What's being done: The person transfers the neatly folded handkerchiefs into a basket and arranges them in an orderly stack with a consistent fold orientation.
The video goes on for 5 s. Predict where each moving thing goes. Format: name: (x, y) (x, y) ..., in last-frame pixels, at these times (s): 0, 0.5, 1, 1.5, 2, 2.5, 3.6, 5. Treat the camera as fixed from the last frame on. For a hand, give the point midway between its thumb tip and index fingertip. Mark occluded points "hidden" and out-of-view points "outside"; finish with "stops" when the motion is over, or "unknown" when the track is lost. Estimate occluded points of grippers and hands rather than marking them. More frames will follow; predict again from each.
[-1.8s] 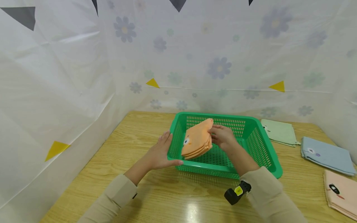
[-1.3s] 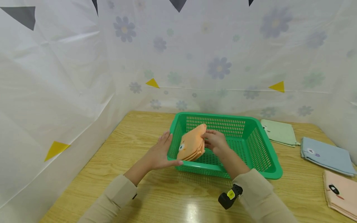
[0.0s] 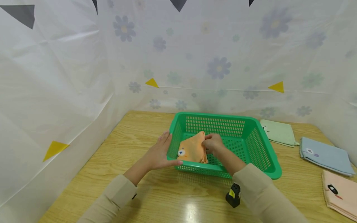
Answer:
right hand: (204, 142) (207, 146) (211, 147) (216, 146) (222, 140) (230, 134) (262, 127) (283, 132)

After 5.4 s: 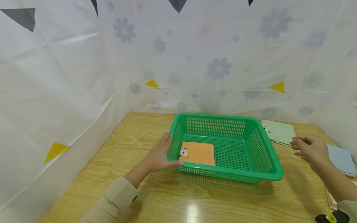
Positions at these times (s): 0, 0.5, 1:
right hand: (293, 139) (299, 144) (310, 148)

